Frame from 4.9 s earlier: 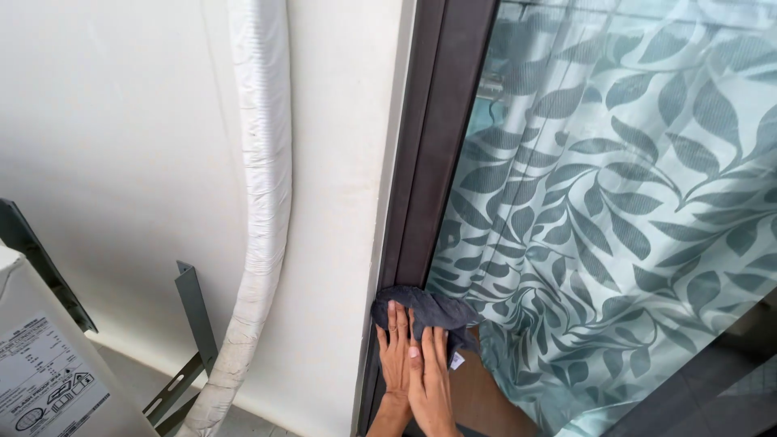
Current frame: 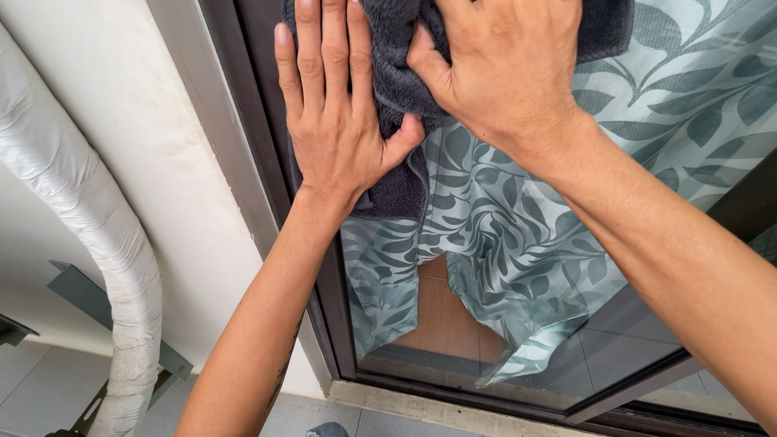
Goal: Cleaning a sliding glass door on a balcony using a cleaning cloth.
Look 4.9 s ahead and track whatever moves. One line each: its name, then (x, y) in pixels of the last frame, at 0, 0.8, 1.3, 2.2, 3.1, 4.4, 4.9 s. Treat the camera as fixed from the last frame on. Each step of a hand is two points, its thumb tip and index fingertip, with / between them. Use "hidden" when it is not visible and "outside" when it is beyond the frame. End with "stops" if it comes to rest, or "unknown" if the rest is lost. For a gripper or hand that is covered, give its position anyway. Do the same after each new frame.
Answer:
dark gray cleaning cloth: (419, 73) (408, 136) (383, 224) (369, 306) (397, 335) (496, 386) (571, 373)
left hand: (422, 98)/(345, 4) (397, 215)/(343, 146) (394, 264)/(349, 214) (370, 331)/(348, 298) (373, 353)/(353, 311) (466, 292)/(499, 309) (553, 343)/(574, 319)
right hand: (434, 39)/outside (382, 156)/(350, 95) (365, 238)/(342, 192) (362, 319)/(335, 299) (398, 340)/(375, 313) (553, 418)/(540, 406) (641, 364)/(616, 339)

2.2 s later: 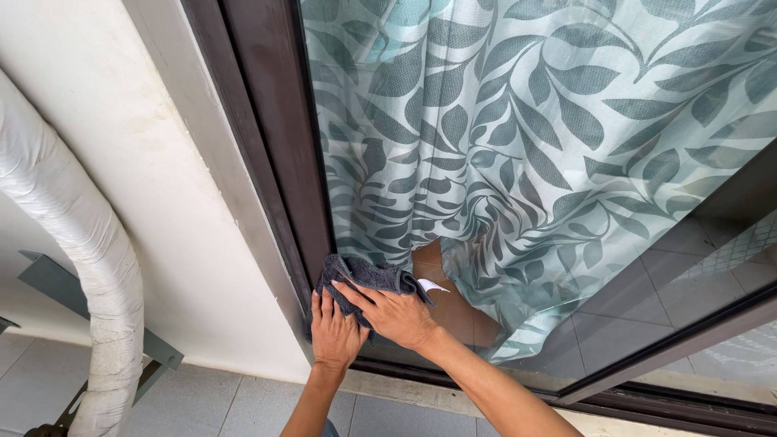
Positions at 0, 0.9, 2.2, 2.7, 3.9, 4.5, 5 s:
dark gray cleaning cloth: (370, 289) (399, 317) (502, 364) (580, 350) outside outside outside
left hand: (371, 313)/(348, 281) (375, 335)/(354, 294) (475, 271)/(508, 288) (568, 320)/(589, 295) (691, 239)/(724, 225) outside outside
right hand: (365, 301)/(337, 281) (401, 322)/(377, 295) (556, 395)/(543, 383) (647, 340)/(620, 317) outside outside outside

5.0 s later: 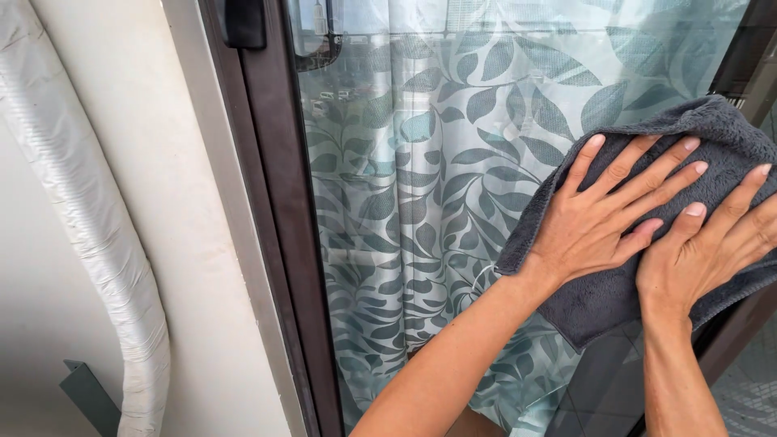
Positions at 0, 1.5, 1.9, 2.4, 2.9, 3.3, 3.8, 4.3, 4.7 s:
dark gray cleaning cloth: (643, 212) (441, 126) (701, 116) (723, 186) (557, 151) (458, 169) (610, 158) (690, 224) (570, 189)
left hand: (659, 212)/(694, 164) (399, 148)/(374, 97) (382, 166)/(375, 113) (387, 170)/(379, 116) (382, 176)/(371, 123) (379, 181)/(352, 123) (372, 176)/(349, 121) (378, 178)/(357, 124) (388, 187)/(367, 129)
right hand: (699, 202)/(765, 172) (389, 140)/(378, 79) (637, 96)/(705, 16) (721, 165)/(749, 150) (456, 160)/(498, 114) (362, 192)/(365, 151) (516, 159)/(556, 121) (664, 199)/(727, 144) (509, 187)/(555, 135)

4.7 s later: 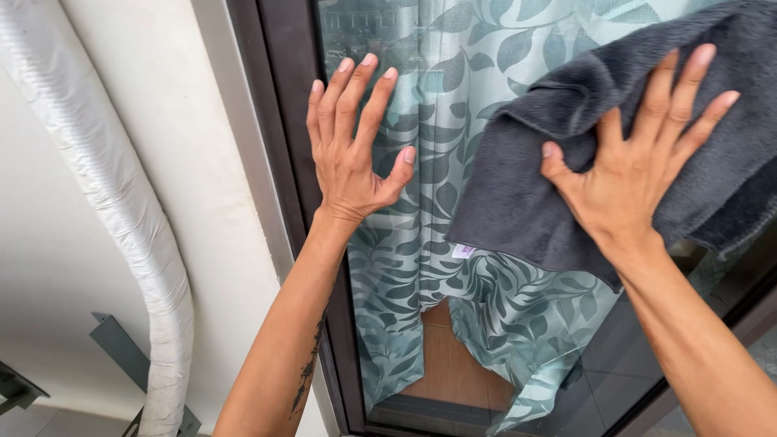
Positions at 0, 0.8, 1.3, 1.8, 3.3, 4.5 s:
dark gray cleaning cloth: (613, 146) (485, 189) (727, 258) (601, 233) (716, 313) (450, 313)
left hand: (413, 142)/(391, 74) (399, 152)/(373, 74) (401, 151)/(371, 74) (410, 155)/(386, 81) (416, 167)/(391, 86) (414, 161)/(383, 88)
right hand: (544, 143)/(601, 84) (419, 211)/(418, 160) (648, 254)/(711, 211) (503, 255)/(549, 225) (620, 321)/(682, 273) (431, 331)/(411, 304)

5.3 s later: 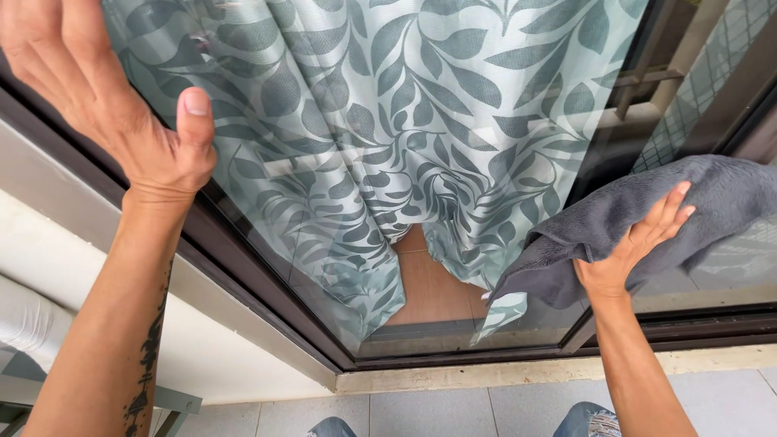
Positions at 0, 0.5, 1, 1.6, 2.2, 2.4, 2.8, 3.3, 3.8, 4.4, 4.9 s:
dark gray cleaning cloth: (643, 228) (435, 268) (327, 287) (585, 268) (461, 296) (357, 310) (345, 316) (583, 272) (700, 31) outside outside
left hand: (207, 92)/outside (212, 98)/(101, 6) (225, 95)/(138, 27) (196, 111)/(81, 5) (181, 114)/outside (183, 110)/outside (189, 119)/(96, 18) (170, 109)/(77, 7) (188, 107)/(106, 17) (178, 113)/(67, 28) (186, 116)/(88, 32)
right hand: (567, 224)/(655, 194) (391, 282)/(396, 257) (311, 299)/(289, 280) (553, 253)/(602, 233) (406, 304)/(424, 272) (322, 327)/(320, 295) (350, 311)/(316, 301) (547, 265)/(584, 234) (598, 11)/outside outside outside

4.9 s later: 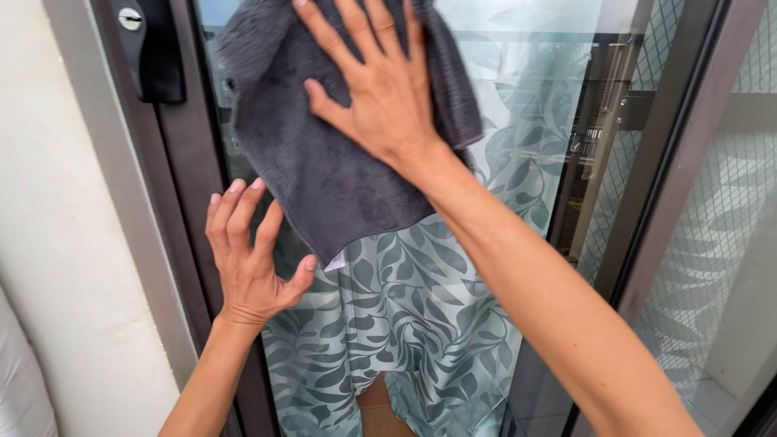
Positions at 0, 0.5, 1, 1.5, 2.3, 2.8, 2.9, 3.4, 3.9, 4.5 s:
dark gray cleaning cloth: (346, 121) (623, 98) (449, 104) (344, 103) (625, 118) (391, 104) (338, 112) (364, 103) (567, 109) (581, 95)
left hand: (318, 253)/(283, 199) (321, 251)/(289, 194) (332, 250)/(298, 192) (341, 106)/(299, 42) (546, 80)/(568, 6) (299, 96)/(275, 4) (262, 109)/(226, 19) (335, 85)/(267, 8) (544, 73)/outside (294, 146)/(264, 66)
right hand: (309, 89)/(301, 5) (591, 37)/outside (408, 77)/outside (298, 75)/outside (597, 67)/(634, 6) unknown

